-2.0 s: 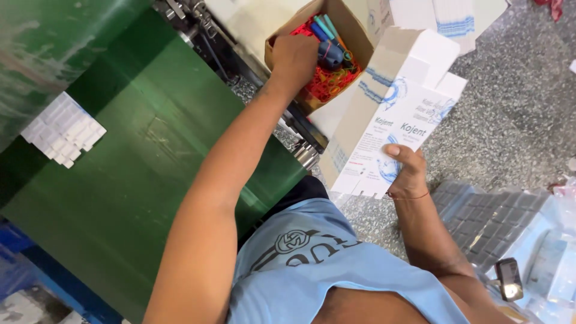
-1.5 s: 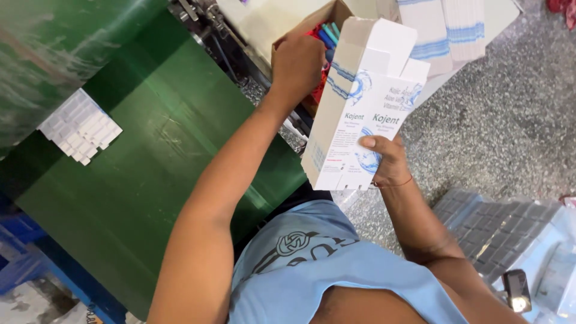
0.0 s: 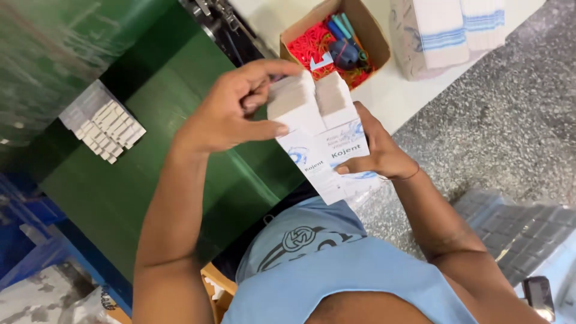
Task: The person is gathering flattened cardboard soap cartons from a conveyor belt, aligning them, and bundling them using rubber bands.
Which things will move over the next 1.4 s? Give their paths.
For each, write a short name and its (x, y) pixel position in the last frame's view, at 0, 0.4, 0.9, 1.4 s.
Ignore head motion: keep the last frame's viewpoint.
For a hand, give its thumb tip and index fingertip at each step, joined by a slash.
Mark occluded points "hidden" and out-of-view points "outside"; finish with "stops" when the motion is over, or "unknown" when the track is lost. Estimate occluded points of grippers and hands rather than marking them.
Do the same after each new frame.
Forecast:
stack of flat white Kojent cartons: (324, 135) (360, 92) (368, 90) (527, 49)
red rubber band: hidden (358, 66) (367, 99) hidden
left hand: (273, 117)/(288, 67) (326, 159)/(313, 133) (330, 163)/(322, 163) (288, 161)/(288, 156)
right hand: (343, 167)/(334, 107) (367, 124)/(343, 101) (375, 109)/(364, 87) (565, 25)/outside

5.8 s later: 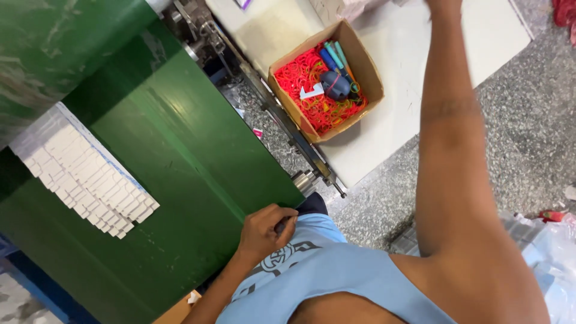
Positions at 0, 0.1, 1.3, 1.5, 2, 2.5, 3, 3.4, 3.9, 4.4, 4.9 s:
stack of flat white Kojent cartons: (85, 171) (85, 171) (84, 159) (80, 163) (88, 150) (88, 170) (88, 168) (83, 169) (85, 173) (79, 169) (80, 171)
left hand: (294, 218)/(294, 213) (294, 218)/(293, 213) (91, 157)/(69, 153) (84, 161)/(44, 158) (96, 150)/(55, 149) (94, 167)/(58, 164) (100, 168)/(61, 164) (102, 171)/(64, 167) (104, 174)/(66, 169) (105, 174)/(69, 170) (111, 178)/(75, 172)

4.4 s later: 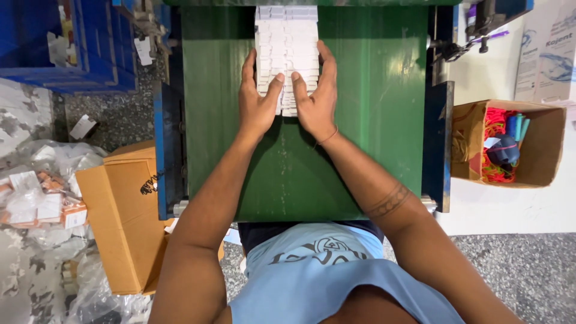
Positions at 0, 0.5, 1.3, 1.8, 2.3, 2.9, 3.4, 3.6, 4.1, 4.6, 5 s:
stack of flat white Kojent cartons: (287, 59) (286, 61) (287, 60) (287, 61) (317, 152) (372, 73) (373, 68) (369, 63) (373, 64) (344, 109) (349, 152)
left hand: (280, 76)/(255, 50) (280, 82)/(255, 55) (280, 86)/(256, 59) (279, 73)/(265, 51) (286, 205)/(276, 154) (355, 144)/(366, 58) (353, 135)/(363, 49) (364, 148)/(350, 53) (361, 143)/(351, 61) (339, 121)/(333, 66) (339, 169)/(316, 117)
right hand: (298, 74)/(322, 43) (298, 79)/(321, 50) (298, 83)/(321, 53) (284, 66)/(294, 26) (300, 201)/(327, 157) (349, 134)/(377, 61) (355, 136)/(375, 65) (350, 96)/(398, 23) (361, 86)/(407, 28) (370, 127)/(374, 120) (370, 170)/(373, 173)

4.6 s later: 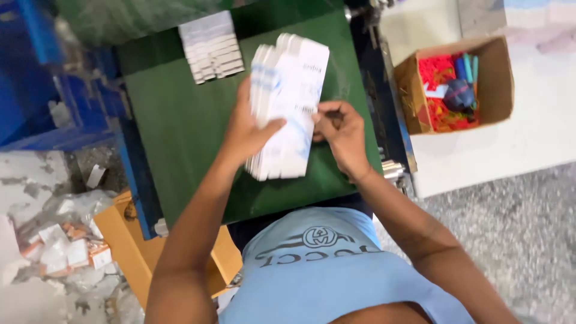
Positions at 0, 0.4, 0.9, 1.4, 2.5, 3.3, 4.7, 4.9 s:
stack of flat white Kojent cartons: (284, 108) (302, 146) (283, 142) (270, 133) (265, 136) (304, 101) (327, 62) (288, 76)
small batch of flat white cartons: (212, 47) (212, 47) (212, 47) (212, 47) (212, 47) (212, 47) (169, 105) hidden
left hand: (283, 120)/(257, 74) (294, 166)/(262, 123) (289, 162)/(254, 124) (268, 152)/(229, 118) (265, 156)/(223, 120) (303, 126)/(295, 91) (172, 156)/(147, 138) (284, 134)/(277, 88)
right hand: (314, 117)/(317, 109) (328, 156)/(333, 158) (354, 155)/(355, 143) (384, 171)/(324, 136) (365, 147)/(358, 127) (303, 124)/(329, 69) (329, 77)/(349, 9) (288, 106)/(304, 42)

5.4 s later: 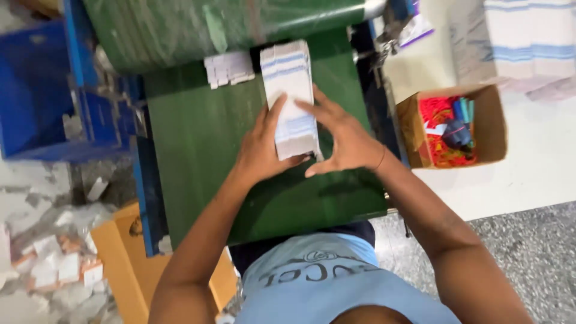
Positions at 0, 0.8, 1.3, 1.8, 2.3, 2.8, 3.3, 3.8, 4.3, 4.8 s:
stack of flat white Kojent cartons: (290, 99) (309, 90) (319, 110) (313, 114) (310, 117) (303, 97) (304, 98) (284, 106) (291, 98) (299, 92)
small batch of flat white cartons: (229, 68) (229, 68) (229, 68) (225, 64) (222, 64) (229, 67) (204, 107) hidden hidden hidden
left hand: (304, 158)/(283, 94) (329, 169)/(286, 99) (311, 140)/(295, 107) (206, 64)/(207, 67) (249, 73)/(185, 54) (238, 70)/(192, 59) (202, 118)/(190, 97) (308, 184)/(273, 105) (305, 164)/(275, 84) (307, 157)/(281, 95)
right hand: (307, 174)/(300, 101) (305, 107)/(333, 50) (319, 127)/(339, 71) (314, 130)/(332, 74) (307, 134)/(333, 79) (301, 115)/(327, 56) (303, 115)/(328, 59) (292, 170)/(298, 92) (300, 158)/(303, 79) (294, 118)/(327, 55)

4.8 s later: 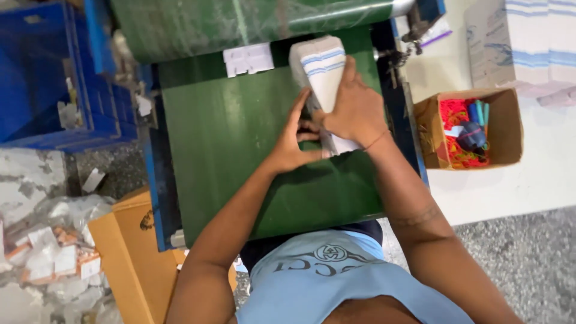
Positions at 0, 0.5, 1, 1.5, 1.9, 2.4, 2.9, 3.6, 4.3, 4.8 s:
stack of flat white Kojent cartons: (324, 90) (322, 97) (323, 97) (316, 100) (324, 102) (329, 92) (326, 164) (493, 240) (400, 182) (392, 194)
left hand: (327, 155)/(305, 92) (226, 51)/(228, 55) (237, 63)/(243, 68) (314, 172)/(303, 118) (322, 162)/(310, 90) (333, 172)/(302, 92) (323, 178)/(314, 151) (474, 132)/(492, 132) (370, 182)/(371, 179) (315, 125)/(316, 124)
right hand: (318, 116)/(355, 56) (316, 119)/(354, 60) (315, 117)/(355, 61) (319, 127)/(356, 71) (324, 160)/(331, 96) (311, 122)/(363, 51) (358, 192)/(353, 130) (484, 279)/(470, 242) (409, 218)/(388, 185) (407, 233)/(380, 187)

